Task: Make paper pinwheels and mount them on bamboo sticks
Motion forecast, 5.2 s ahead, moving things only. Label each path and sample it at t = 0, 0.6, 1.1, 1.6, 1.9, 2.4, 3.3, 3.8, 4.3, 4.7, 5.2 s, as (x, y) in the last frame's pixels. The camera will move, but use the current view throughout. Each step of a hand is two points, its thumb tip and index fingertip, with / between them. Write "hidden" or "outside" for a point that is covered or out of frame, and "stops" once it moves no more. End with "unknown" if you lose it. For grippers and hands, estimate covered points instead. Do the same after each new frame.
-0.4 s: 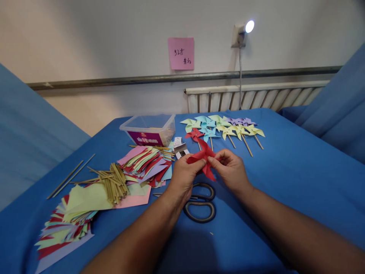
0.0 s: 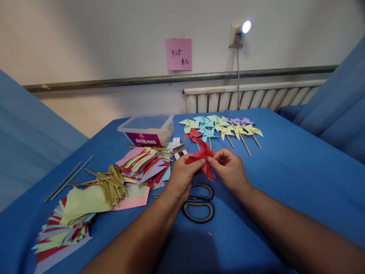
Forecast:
red paper pinwheel: (204, 156) (203, 157) (203, 158) (204, 158) (204, 158) (195, 156) (197, 157) (197, 156) (197, 157) (196, 156) (202, 157)
left hand: (208, 160)/(202, 157) (207, 160)/(201, 157) (205, 159)/(198, 155) (208, 160)/(202, 155) (207, 160)/(204, 154) (197, 156)/(192, 154) (198, 157)/(195, 153) (198, 157)/(195, 154) (198, 158)/(195, 153) (197, 157)/(194, 153) (205, 159)/(201, 153)
right hand: (207, 158)/(214, 162) (206, 159)/(213, 163) (209, 156)/(216, 145) (206, 157)/(212, 152) (208, 155)/(212, 152) (221, 166)/(219, 167) (223, 165)/(222, 168) (225, 165)/(221, 168) (222, 165)/(222, 167) (223, 162)/(223, 165) (208, 161)/(205, 163)

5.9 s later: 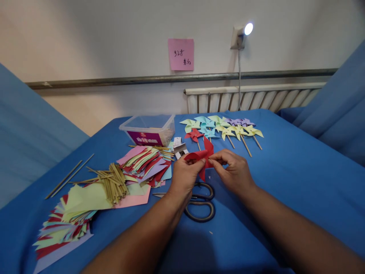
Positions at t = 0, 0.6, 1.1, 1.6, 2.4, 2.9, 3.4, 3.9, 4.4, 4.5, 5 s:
red paper pinwheel: (205, 157) (205, 156) (206, 156) (208, 157) (208, 158) (212, 154) (212, 157) (191, 150) stops
bamboo stick: hidden hidden hidden hidden hidden hidden hidden (190, 168) (194, 179) (195, 178) (208, 173)
left hand: (208, 160)/(204, 154) (207, 161)/(204, 159) (207, 162)/(206, 160) (209, 161)/(207, 159) (210, 163)/(207, 162) (208, 161)/(201, 151) (210, 167)/(216, 160) (192, 150)/(189, 149) (190, 151)/(185, 148) (191, 151)/(186, 149) (189, 150)/(183, 148)
right hand: (212, 160)/(209, 162) (212, 161)/(209, 163) (212, 161)/(210, 163) (209, 160)/(211, 150) (208, 160)/(212, 163) (213, 152)/(215, 157) (210, 158)/(212, 161) (208, 159)/(206, 161) (198, 166)/(202, 165) (202, 167)/(205, 164) (217, 162)/(221, 163)

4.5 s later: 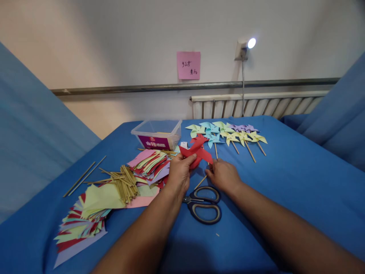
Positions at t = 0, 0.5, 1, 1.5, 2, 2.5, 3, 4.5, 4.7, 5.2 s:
red paper pinwheel: (197, 154) (196, 152) (197, 152) (196, 152) (190, 149) (195, 151) (198, 153) (204, 156) stops
bamboo stick: (202, 180) (214, 176) (219, 176) (215, 177) (212, 178) (218, 159) (225, 176) (216, 178) stops
left hand: (199, 155)/(194, 152) (198, 153)/(192, 151) (199, 155)/(193, 152) (198, 153)/(192, 150) (191, 151)/(186, 150) (197, 153)/(191, 152) (200, 155)/(194, 152) (209, 159)/(203, 156) stops
right hand: (208, 170)/(211, 168) (222, 166)/(227, 167) (230, 165)/(235, 165) (226, 176)/(224, 179) (212, 182)/(211, 178) (220, 164)/(214, 159) (216, 159)/(214, 161) (209, 167)/(211, 169) stops

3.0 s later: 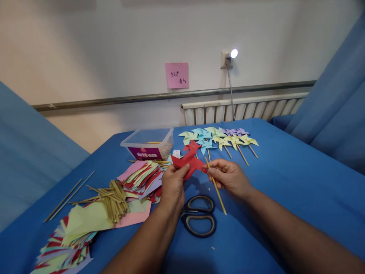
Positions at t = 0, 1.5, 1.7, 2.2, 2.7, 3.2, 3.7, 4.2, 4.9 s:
red paper pinwheel: (190, 162) (196, 166) stops
bamboo stick: (216, 186) (207, 188) (207, 188) (208, 186) (208, 186) (207, 183) (207, 187) stops
left hand: (192, 164)/(186, 162) (200, 169)/(195, 166) (201, 169)/(195, 166) stops
right hand: (207, 169)/(205, 170) (201, 176)/(204, 179) (201, 177)/(204, 179) (200, 175)/(206, 178) (200, 176)/(206, 178) (201, 174)/(205, 177) (201, 173)/(204, 181) (200, 174)/(204, 180) (199, 178)/(207, 180)

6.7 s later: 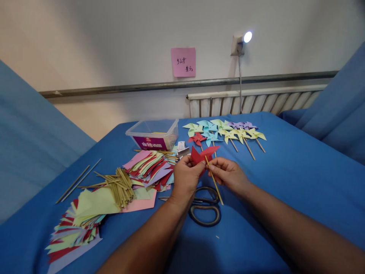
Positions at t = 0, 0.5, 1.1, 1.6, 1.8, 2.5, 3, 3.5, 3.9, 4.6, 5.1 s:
red paper pinwheel: (203, 157) (203, 157) (204, 156) (204, 157) (203, 157) (203, 157) (202, 158) (203, 159) (201, 159) (198, 158) (195, 156)
bamboo stick: (214, 180) (214, 180) (214, 179) (214, 177) (215, 178) (216, 177) (214, 175) (217, 175) (217, 174) (209, 175) (208, 173)
left hand: (208, 161)/(201, 159) (208, 161)/(201, 159) (208, 161)/(202, 159) (209, 162)/(202, 159) (208, 162)/(202, 159) (208, 161)/(202, 158) (207, 161)/(201, 157) (209, 162)/(203, 159) (205, 161)/(199, 159) (202, 160)/(197, 160) (200, 159)/(195, 158)
right hand: (207, 165)/(208, 170) (207, 166)/(208, 170) (206, 166)/(211, 169) (207, 165)/(212, 169) (206, 166)/(212, 168) (206, 167)/(212, 169) (208, 163)/(211, 168) (209, 165)/(213, 166) (211, 161)/(213, 165) (203, 165)/(205, 169) (200, 163)/(202, 164)

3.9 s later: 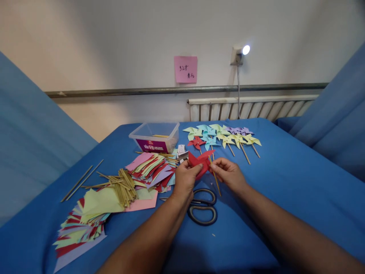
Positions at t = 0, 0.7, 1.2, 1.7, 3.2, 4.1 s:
red paper pinwheel: (201, 162) (197, 161) stops
bamboo stick: (215, 177) (208, 178) stops
left hand: (204, 165)/(199, 162) (202, 164)/(197, 163) (199, 162)/(195, 162) (197, 162)/(193, 161) (199, 163)/(194, 161) (200, 163)/(195, 162)
right hand: (210, 165)/(212, 169) (202, 168)/(204, 172) (200, 167)/(201, 167) (199, 167)/(201, 168) (199, 170)/(202, 170) (199, 170)/(203, 170)

